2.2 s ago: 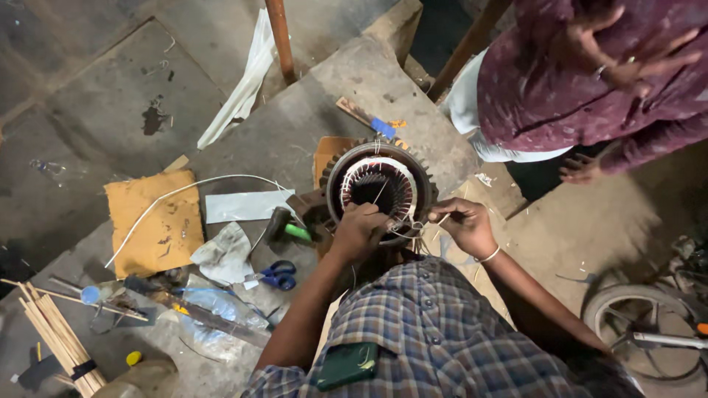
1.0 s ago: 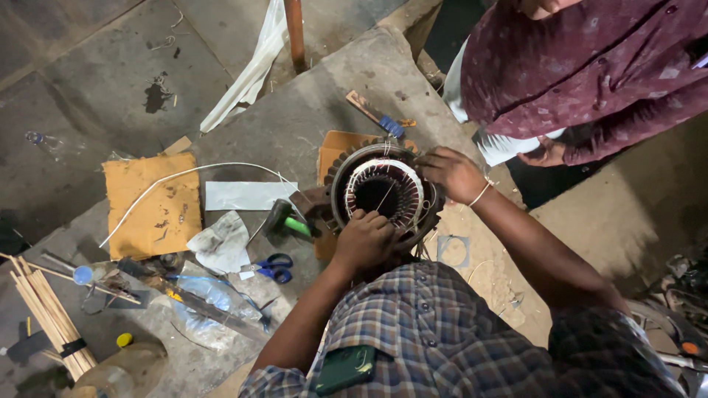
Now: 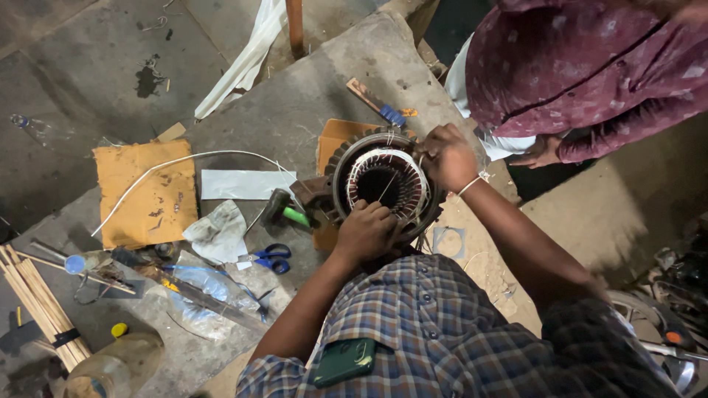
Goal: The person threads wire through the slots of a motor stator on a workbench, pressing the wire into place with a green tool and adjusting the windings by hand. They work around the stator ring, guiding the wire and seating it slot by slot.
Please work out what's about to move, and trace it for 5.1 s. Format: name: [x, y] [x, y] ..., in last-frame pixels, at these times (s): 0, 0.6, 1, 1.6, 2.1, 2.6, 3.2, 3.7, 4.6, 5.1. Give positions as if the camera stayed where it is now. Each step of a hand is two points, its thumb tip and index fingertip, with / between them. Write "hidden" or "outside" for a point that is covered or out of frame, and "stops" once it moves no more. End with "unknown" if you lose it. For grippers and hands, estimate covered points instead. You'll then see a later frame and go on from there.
white lacing string: [424, 166] [435, 190] [431, 206] [430, 211] [432, 205] [431, 176] [424, 172] [422, 170] [405, 194] [404, 143]
left hand: [401, 226]/[390, 229] [404, 216]/[392, 211] [401, 216]/[397, 213] [399, 218]/[397, 214] [399, 212]/[395, 214] [406, 237]/[414, 222] [406, 239]/[414, 224] [404, 239]/[412, 225] [404, 212]/[406, 194] [426, 86]/[432, 65]
right hand: [421, 158]/[419, 152] [456, 178]/[458, 175] [444, 204]/[443, 200] [449, 214]/[445, 210] [445, 200]/[442, 194] [458, 171]/[444, 160] [430, 165]/[421, 159] [434, 156]/[424, 149] [415, 152]/[405, 144] [415, 164]/[404, 155]

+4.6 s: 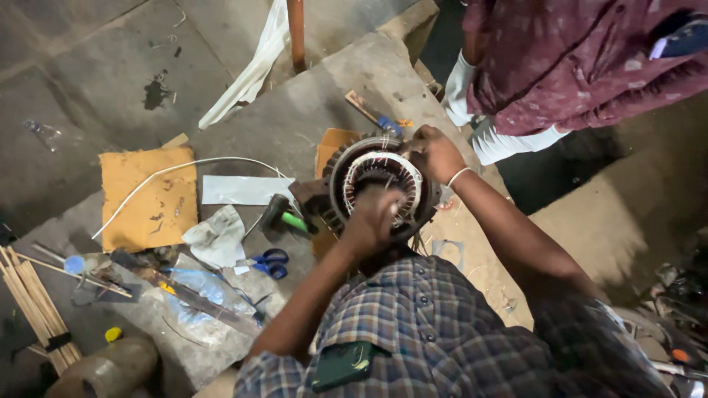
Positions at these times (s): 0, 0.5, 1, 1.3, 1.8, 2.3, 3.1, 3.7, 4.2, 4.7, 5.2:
green-handled mallet: [283, 217] [283, 217] [283, 217] [283, 217] [283, 217] [283, 217] [283, 217] [275, 201] [242, 213] [406, 127] [441, 104]
white lacing string: [400, 199] [398, 149] [377, 155] [366, 153] [305, 208] [317, 208] [324, 206] [339, 201] [353, 196] [332, 209] [331, 212]
left hand: [399, 214]/[401, 196] [419, 95]/[424, 75] [374, 159]/[369, 158] [361, 159]/[362, 161] [245, 274]/[241, 274] [354, 197]/[346, 178] [382, 189]/[383, 185] [418, 216]/[418, 202] [409, 215]/[404, 196] [381, 195]/[377, 196] [368, 193]/[365, 203]
right hand: [410, 160]/[400, 152] [410, 170]/[399, 161] [385, 147]/[387, 142] [384, 142]/[388, 138] [387, 149]/[384, 142] [388, 142]/[379, 136] [389, 146]/[383, 140] [290, 225]/[287, 219] [247, 215]/[245, 203] [418, 140]/[414, 132] [417, 136]/[416, 118]

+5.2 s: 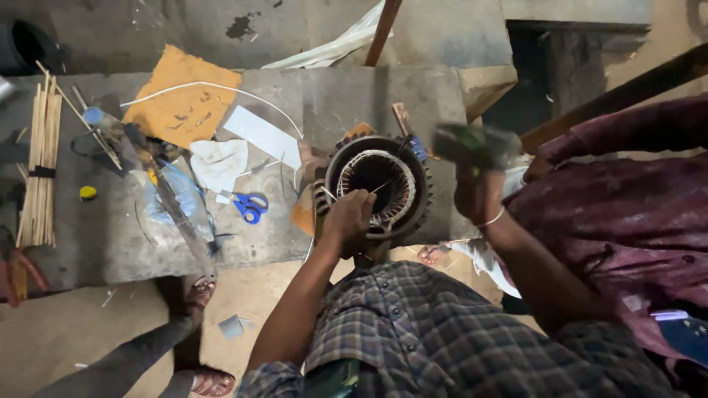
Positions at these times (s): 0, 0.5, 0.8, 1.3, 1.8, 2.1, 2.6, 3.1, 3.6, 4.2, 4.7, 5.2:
green-handled mallet: [476, 151] [425, 172] [371, 232] [398, 202] [431, 192] [455, 198] [449, 203] stops
white lacing string: [331, 196] [332, 194] [400, 150] [402, 150] [399, 150] [381, 184] [379, 236] [410, 242] [405, 234] [398, 230] [419, 233] [419, 233]
left hand: [372, 197]/[365, 205] [371, 185]/[369, 192] [416, 114]/[412, 122] [413, 108]/[407, 125] [407, 112]/[404, 126] [380, 182]/[377, 185] [389, 276]/[395, 270] [384, 245]/[387, 243] [378, 227]/[375, 224] [373, 207]/[367, 205] [355, 169]/[357, 145] [356, 170]/[360, 152]
right hand: [441, 169]/[448, 153] [431, 185]/[438, 176] [407, 228]/[398, 217] [423, 215]/[418, 203] [442, 200]/[444, 187] [446, 206]/[453, 198] [409, 247]/[395, 220] [420, 271]/[422, 266] [417, 252]/[419, 249] [427, 233]/[428, 234] [432, 206]/[433, 199] [427, 194]/[432, 198]

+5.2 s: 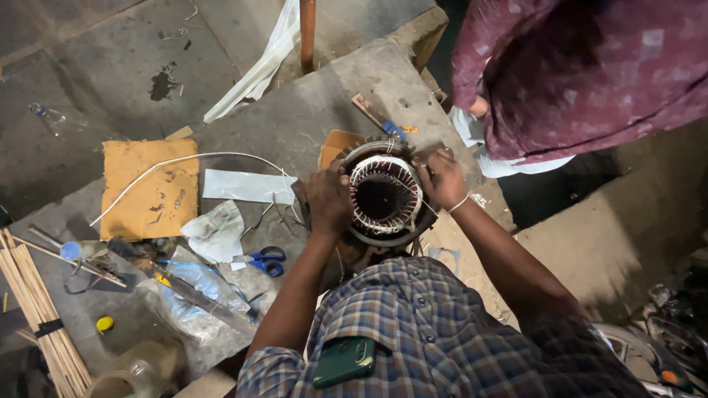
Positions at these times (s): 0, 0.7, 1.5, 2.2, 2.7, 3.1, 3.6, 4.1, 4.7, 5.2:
white lacing string: [427, 206] [428, 205] [422, 200] [410, 185] [406, 186] [423, 202] [430, 171] [425, 189] stops
left hand: [346, 178]/[341, 160] [345, 178]/[344, 164] [377, 179]/[387, 160] [380, 178]/[392, 159] [393, 160]/[388, 154] [388, 159]/[391, 152] [407, 150]/[411, 142] [392, 159]/[391, 155] [394, 171]/[381, 176] [390, 180]/[373, 182]
right hand: [419, 166]/[424, 168] [413, 154]/[416, 151] [404, 158]/[407, 152] [399, 167]/[400, 162] [400, 157]/[402, 150] [408, 160]/[410, 157] [451, 154]/[453, 154] [432, 167]/[441, 170] [431, 168]/[437, 167] [427, 174]/[431, 170]

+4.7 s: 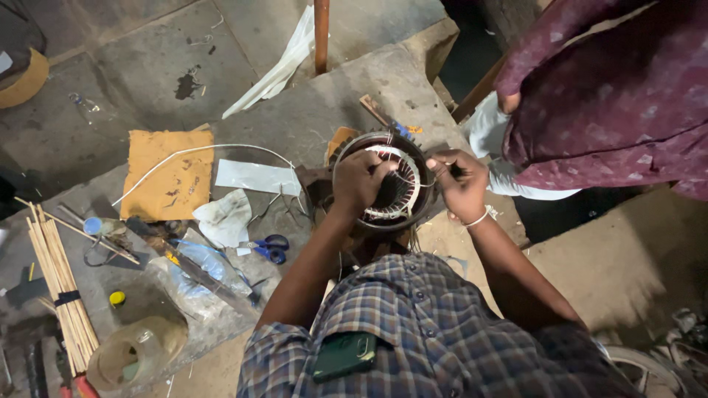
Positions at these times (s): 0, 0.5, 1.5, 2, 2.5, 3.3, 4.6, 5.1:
left hand: [394, 163]/[382, 168] [391, 174]/[375, 176] [343, 161]/[338, 155] stops
right hand: [430, 162]/[435, 160] [427, 169]/[431, 166] [417, 156]/[416, 153] [418, 153]/[416, 150] [408, 139]/[408, 135] [419, 138]/[418, 137] [416, 144]/[415, 142] [408, 143]/[408, 141]

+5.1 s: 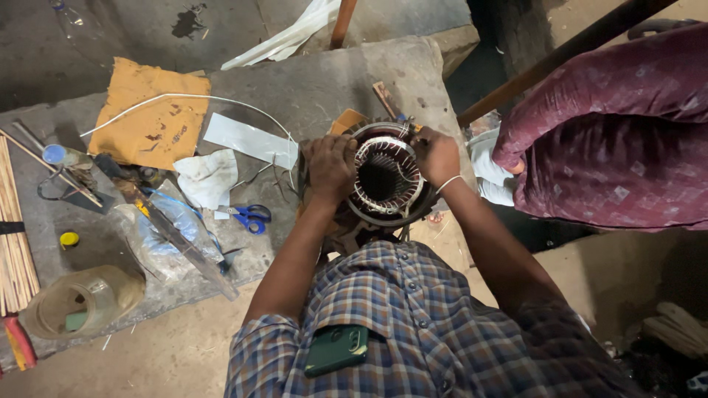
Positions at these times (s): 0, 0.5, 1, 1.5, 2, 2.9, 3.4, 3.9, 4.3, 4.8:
white lacing string: [421, 176] [426, 168] [424, 169] [427, 167] [423, 162] [411, 179] [419, 178] [413, 182] [398, 160] [402, 157]
orange utility knife: [418, 127] [418, 127] [418, 127] [418, 127] [418, 127] [409, 129] [405, 130] [461, 141] [441, 145] [408, 133]
left hand: [354, 142]/[349, 137] [353, 142]/[348, 136] [353, 141]/[347, 135] [353, 140]/[348, 135] [405, 149]/[410, 141] [373, 184]/[377, 174] [411, 187]/[414, 170] [407, 176]/[412, 173] [387, 144]/[394, 139] [399, 144]/[402, 141]
right hand: [416, 142]/[417, 140] [420, 139]/[424, 135] [423, 138]/[427, 135] [420, 135]/[423, 131] [420, 148]/[422, 133] [398, 129]/[395, 126] [401, 130]/[404, 126] [463, 144]/[465, 140] [448, 151]/[452, 149] [411, 147]/[416, 146]

